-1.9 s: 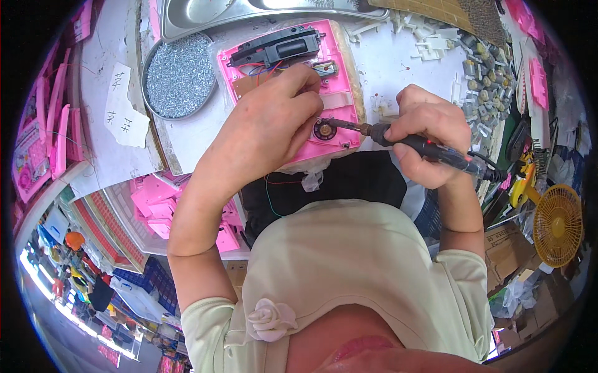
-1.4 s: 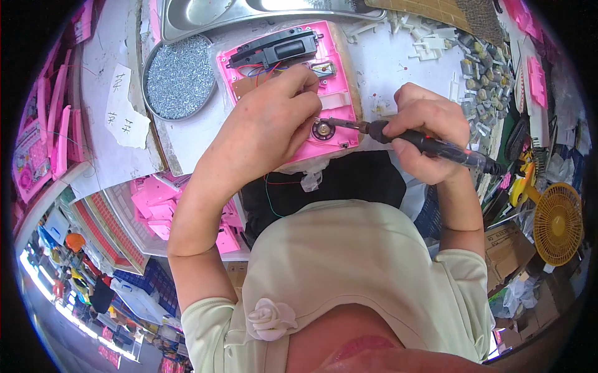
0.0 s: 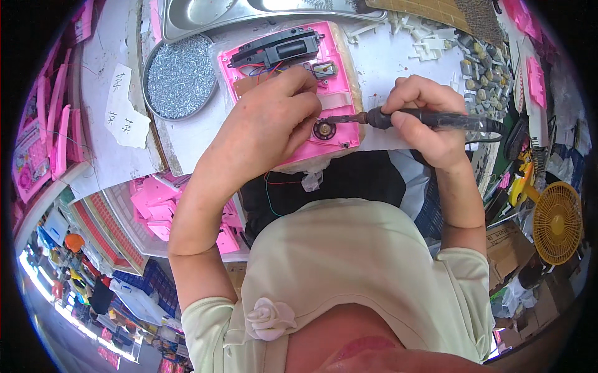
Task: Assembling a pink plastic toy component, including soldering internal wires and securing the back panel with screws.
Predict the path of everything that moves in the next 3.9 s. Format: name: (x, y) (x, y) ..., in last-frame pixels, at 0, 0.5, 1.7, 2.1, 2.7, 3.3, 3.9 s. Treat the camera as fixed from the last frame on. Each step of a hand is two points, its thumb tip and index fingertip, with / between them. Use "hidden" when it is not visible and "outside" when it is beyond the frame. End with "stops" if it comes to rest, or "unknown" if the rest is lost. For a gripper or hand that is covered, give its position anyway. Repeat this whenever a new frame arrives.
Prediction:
black soldering iron: (419, 118) (456, 136) (429, 141) (432, 134) (516, 169) (540, 211) (539, 169)
left hand: (306, 122)/(311, 111) (306, 122)/(309, 110) (312, 128)/(312, 123) (311, 130)/(311, 125) (306, 127)/(306, 123) (302, 118)/(302, 113) (279, 117)/(287, 102)
right hand: (395, 119)/(389, 109) (443, 138)/(438, 121) (396, 138)/(396, 128) (395, 134)/(392, 120) (512, 165)/(510, 148) (545, 210)/(544, 208) (457, 132)/(461, 120)

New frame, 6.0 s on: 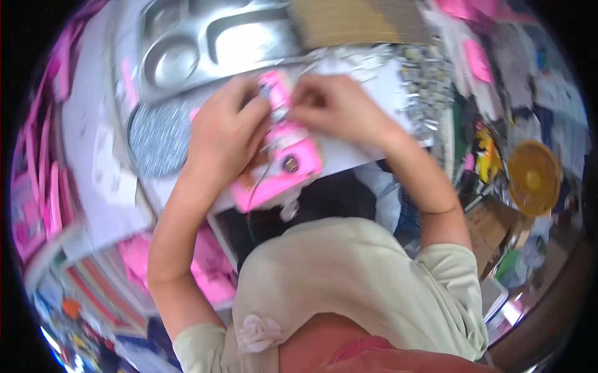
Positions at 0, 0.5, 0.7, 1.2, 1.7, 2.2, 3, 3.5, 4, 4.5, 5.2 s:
pink plastic back panel: (477, 62) (467, 43) (459, 45) (401, 62) (389, 40) (388, 48) (164, 86) (252, 109) (264, 132) (256, 140) (255, 144)
left hand: (258, 120)/(262, 107) (258, 115)/(256, 90) (259, 111)/(257, 85) (271, 98)/(272, 77) (273, 130)/(280, 118) (276, 131)/(281, 114) (115, 94)/(114, 66) (210, 134)/(165, 96) (250, 168)/(200, 121) (237, 172)/(206, 139) (239, 180)/(218, 154)
right hand: (295, 116)/(304, 106) (471, 48)/(476, 47) unknown

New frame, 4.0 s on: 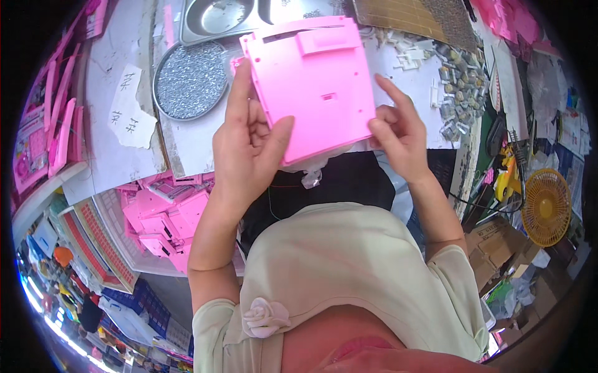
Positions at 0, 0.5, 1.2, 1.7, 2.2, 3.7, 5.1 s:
pink plastic back panel: (310, 89) (297, 98) (297, 101) (298, 98) (303, 96) (299, 101) (296, 98)
left hand: (287, 122)/(247, 63) (269, 126)/(246, 85) (268, 136)/(252, 105) (279, 143)/(257, 99) (256, 144)/(242, 102) (249, 83)/(236, 86) (293, 124)/(292, 117)
right hand: (370, 120)/(376, 77) (347, 136)/(342, 95) (349, 135)/(327, 94) (347, 129)/(333, 90) (352, 129)/(339, 92) (323, 38)/(331, 35) (330, 92)/(333, 80)

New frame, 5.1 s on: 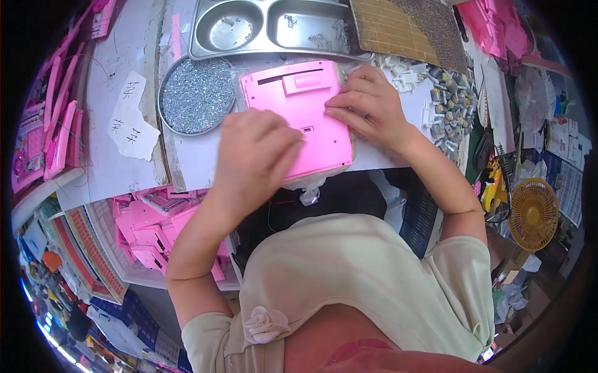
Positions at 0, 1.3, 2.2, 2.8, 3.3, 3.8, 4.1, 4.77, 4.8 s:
gray electric screwdriver: hidden hidden (500, 152) (473, 141) (460, 148) (471, 150) (480, 153) (471, 188) (470, 189)
left hand: (296, 145)/(296, 139) (197, 101)/(196, 98) (307, 150)/(295, 143) (305, 154)/(293, 148) (307, 158)/(293, 152) (308, 160)/(298, 153) (310, 159)/(303, 154) (285, 156)/(291, 148) (286, 155)/(292, 147)

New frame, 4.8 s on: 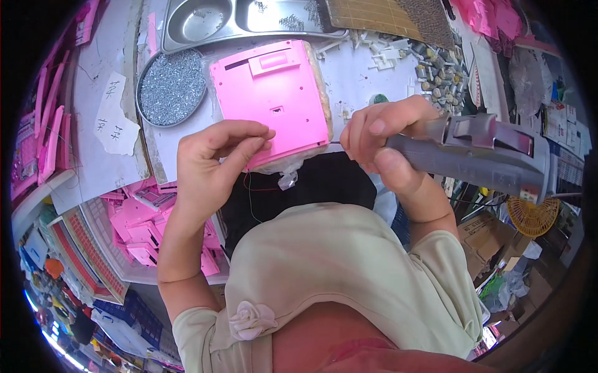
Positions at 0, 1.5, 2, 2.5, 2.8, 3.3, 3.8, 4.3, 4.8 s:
gray electric screwdriver: (453, 157) (404, 164) (399, 105) (386, 72) (372, 86) (365, 97) (412, 25) outside outside
left hand: (255, 139)/(261, 130) (284, 133)/(277, 130) (286, 136)/(277, 132) (269, 131)/(261, 126) (272, 127)/(265, 124) (274, 128)/(266, 123) (271, 128)/(263, 125) (276, 128)/(267, 125) (260, 123)/(257, 119)
right hand: (377, 160)/(377, 120) (308, 144)/(325, 134) (296, 101)/(314, 88) (320, 107)/(300, 79) (291, 129)/(288, 93) (294, 126)/(289, 99) (368, 38)/outside (271, 16)/(284, 9) (291, 78)/(255, 17)

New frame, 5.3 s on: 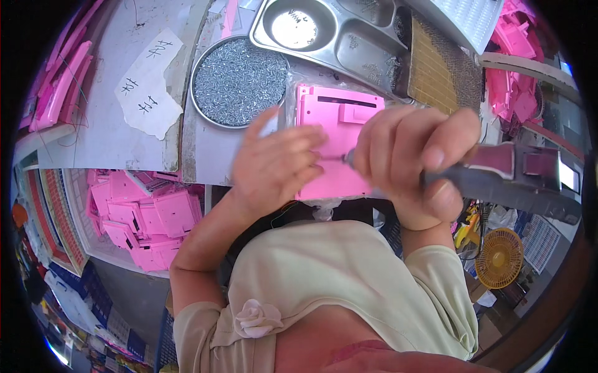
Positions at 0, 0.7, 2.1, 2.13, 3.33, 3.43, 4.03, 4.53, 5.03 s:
gray electric screwdriver: (486, 177) (412, 58) (440, 205) (436, 208) (415, 255) (413, 258) (381, 265) (509, 220) (490, 162)
left hand: (317, 163)/(310, 160) (317, 162)/(305, 168) (241, 91)/(237, 82) (242, 90)/(238, 83) (298, 181)/(299, 176) (299, 183)/(299, 178) (303, 200)/(295, 199) (348, 183)/(354, 157) (338, 188)/(357, 157)
right hand: (444, 202)/(434, 150) (301, 76)/(319, 67) (358, 206)/(362, 166) (356, 206)/(360, 168) (351, 256)/(343, 216) (348, 257)/(342, 220) (298, 236)/(306, 233) (479, 215)/(494, 172) (440, 138)/(446, 119)

